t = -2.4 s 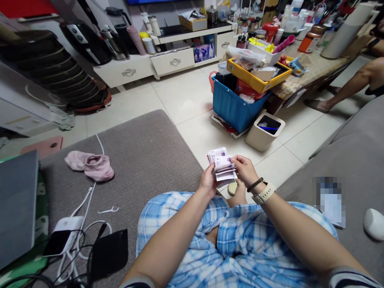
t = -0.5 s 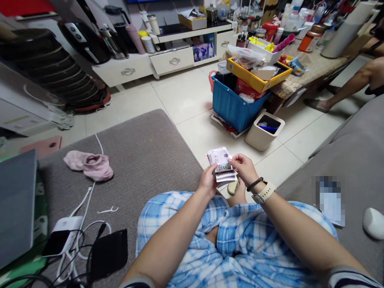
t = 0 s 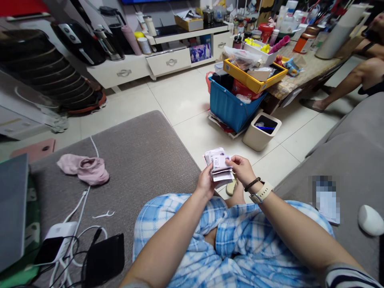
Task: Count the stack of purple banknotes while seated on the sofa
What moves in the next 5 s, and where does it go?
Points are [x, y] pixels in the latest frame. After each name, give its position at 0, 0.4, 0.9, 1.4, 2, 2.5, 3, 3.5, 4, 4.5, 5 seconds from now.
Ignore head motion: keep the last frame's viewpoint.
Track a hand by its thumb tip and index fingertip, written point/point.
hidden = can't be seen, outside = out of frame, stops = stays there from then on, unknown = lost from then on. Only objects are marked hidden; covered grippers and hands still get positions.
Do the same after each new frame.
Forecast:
stack of purple banknotes: [219, 165] [219, 164] [219, 164] [219, 165] [219, 167] [219, 166] [219, 166] [219, 166] [219, 167] [218, 165] [232, 171]
left hand: [213, 164]/[218, 162] [215, 165]/[219, 162] [215, 166]/[218, 160] [212, 165]/[218, 163] [216, 167]/[218, 164] [212, 164]/[218, 162] [212, 164]/[217, 163] [212, 164]/[217, 162] [212, 164]/[216, 162] [212, 164]/[218, 161] [226, 164]/[231, 161]
right hand: [225, 161]/[230, 166] [225, 159]/[228, 162] [224, 159]/[226, 161] [226, 159]/[228, 165] [224, 162]/[230, 164] [224, 162]/[229, 165] [224, 162]/[228, 165] [225, 161]/[229, 165] [224, 161]/[227, 166] [224, 158]/[227, 164] [239, 168]/[236, 167]

